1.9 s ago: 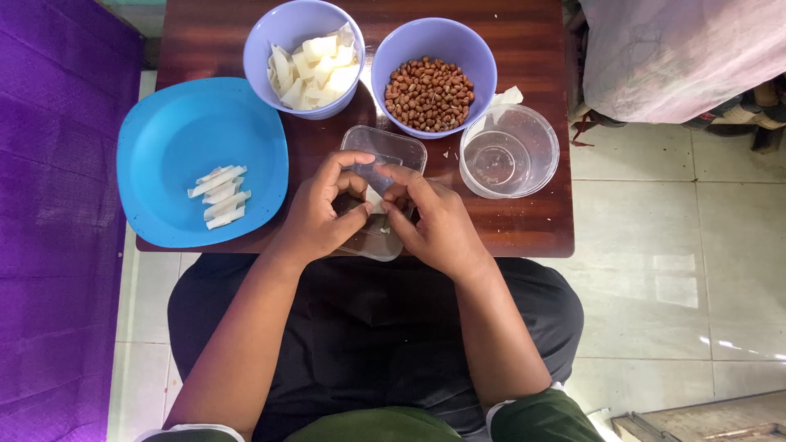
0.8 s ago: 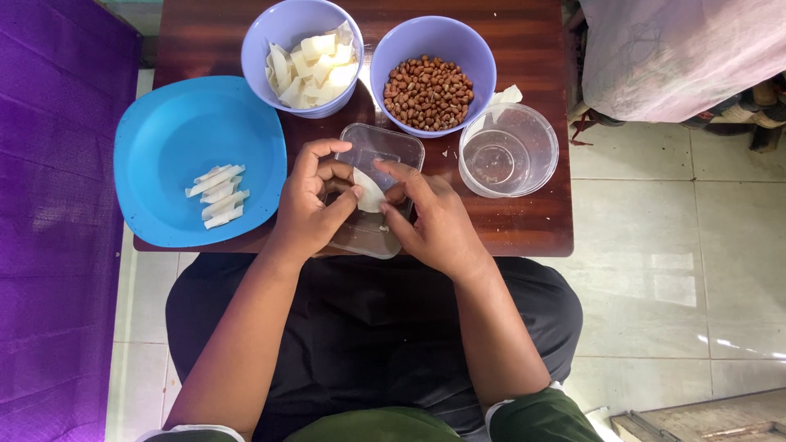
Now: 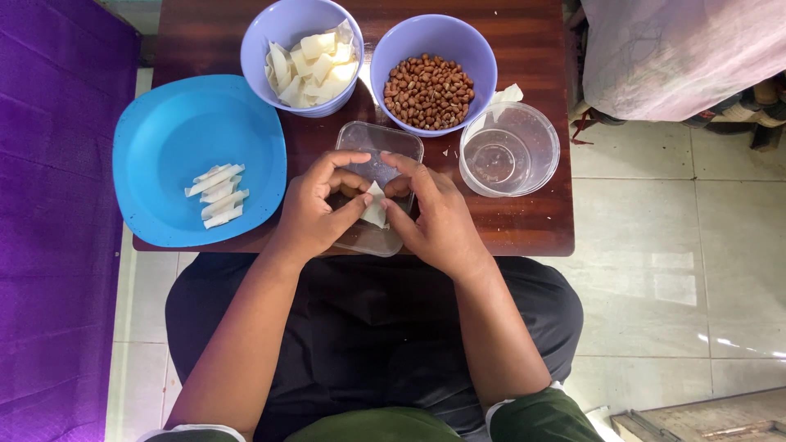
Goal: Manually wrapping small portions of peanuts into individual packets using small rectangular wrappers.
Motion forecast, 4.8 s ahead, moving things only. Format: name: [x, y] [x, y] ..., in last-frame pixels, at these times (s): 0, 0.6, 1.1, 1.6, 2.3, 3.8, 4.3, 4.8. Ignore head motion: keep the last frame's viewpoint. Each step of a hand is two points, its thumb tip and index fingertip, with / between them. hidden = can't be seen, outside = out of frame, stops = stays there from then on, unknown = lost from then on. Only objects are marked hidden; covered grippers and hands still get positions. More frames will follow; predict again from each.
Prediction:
left hand: [368, 203]/[369, 163] [364, 200]/[369, 158] [366, 198]/[371, 164] [393, 175]/[404, 175] [419, 99]/[419, 95] [376, 185]/[371, 181] [373, 190]/[376, 191] [363, 187]/[358, 182]
right hand: [386, 204]/[385, 155] [382, 207]/[380, 161] [396, 203]/[386, 195] [467, 163]/[459, 147] [451, 97]/[460, 88] [390, 175]/[391, 168] [391, 174]/[396, 169] [392, 170]/[400, 162]

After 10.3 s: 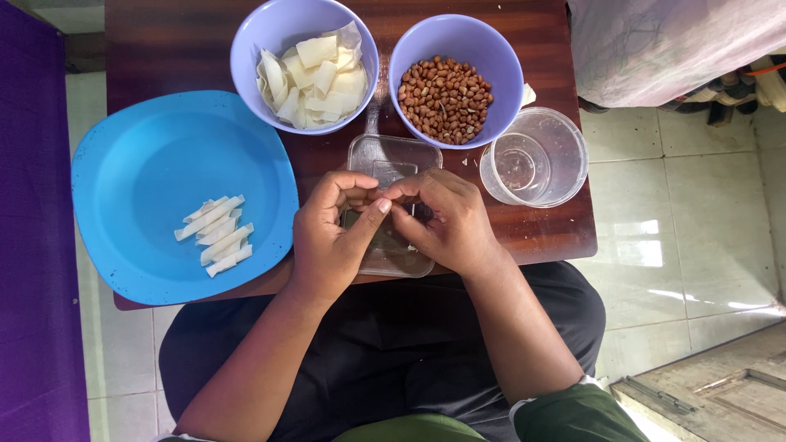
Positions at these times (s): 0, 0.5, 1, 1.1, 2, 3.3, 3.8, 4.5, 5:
right hand: [387, 203]/[391, 195] [390, 204]/[392, 187] [393, 204]/[392, 185] [394, 205]/[392, 186] [393, 204]/[392, 186] [390, 201]/[395, 173] [394, 200]/[398, 175] [388, 203]/[388, 182] [389, 204]/[390, 176]

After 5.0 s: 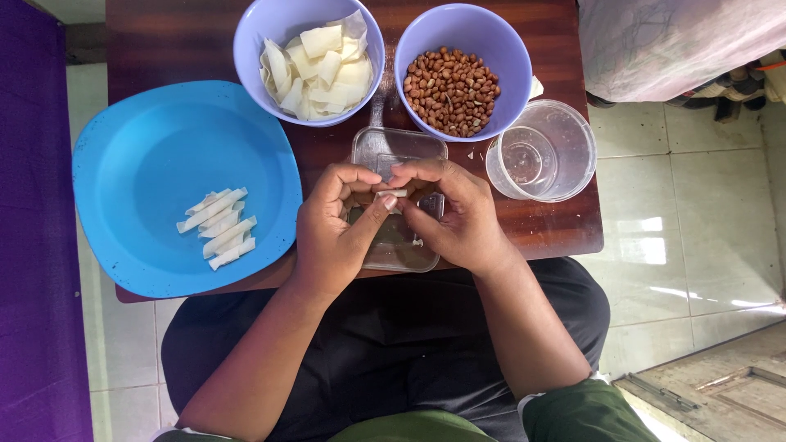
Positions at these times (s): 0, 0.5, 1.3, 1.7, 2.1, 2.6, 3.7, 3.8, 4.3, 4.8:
left hand: [394, 197]/[380, 182] [393, 200]/[379, 187] [389, 201]/[383, 189] [386, 204]/[379, 187] [391, 199]/[376, 182] [392, 198]/[374, 182] [387, 199]/[383, 196] [386, 200]/[385, 196] [374, 199]/[382, 179] [385, 202]/[382, 179]

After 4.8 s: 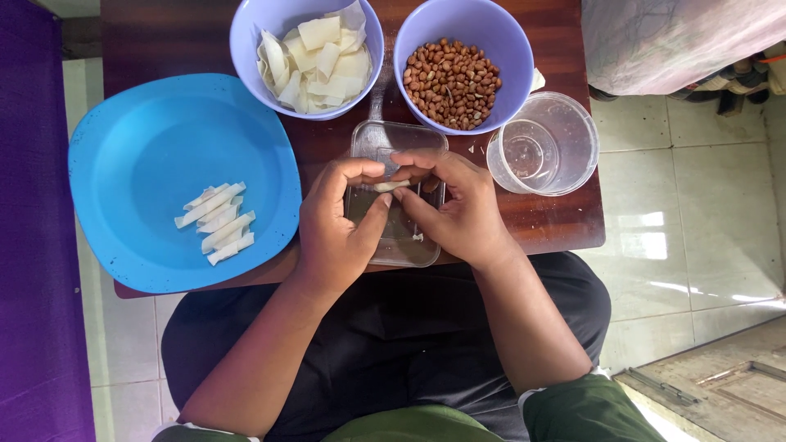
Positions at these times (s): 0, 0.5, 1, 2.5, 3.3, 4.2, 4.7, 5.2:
small white wrapper: [391, 185] [393, 185] [394, 189] [394, 199] [391, 200] [397, 200] [398, 187] [394, 188]
left hand: [386, 197]/[382, 173] [388, 190]/[385, 179] [389, 189]/[381, 185] [398, 199]/[395, 191] [391, 196]/[395, 188] stops
right hand: [395, 192]/[395, 162] [392, 190]/[395, 164] [395, 194]/[398, 167] [399, 195]/[410, 164] [399, 199]/[408, 170] [399, 200]/[407, 174] [399, 196]/[409, 166] [399, 196]/[409, 167]

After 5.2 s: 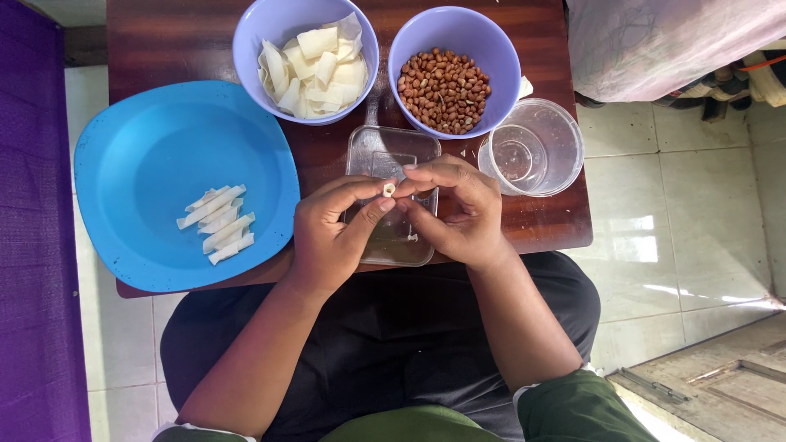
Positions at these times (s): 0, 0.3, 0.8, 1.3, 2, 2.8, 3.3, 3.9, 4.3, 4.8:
left hand: [394, 197]/[394, 187] [387, 192]/[399, 186] [388, 197]/[402, 193] [391, 196]/[404, 197] [391, 196]/[409, 193] [389, 197]/[405, 194] stops
right hand: [393, 198]/[402, 169] [392, 199]/[398, 175] [390, 205]/[393, 190] [391, 211]/[392, 200] [394, 213]/[395, 211] [389, 207]/[396, 192] stops

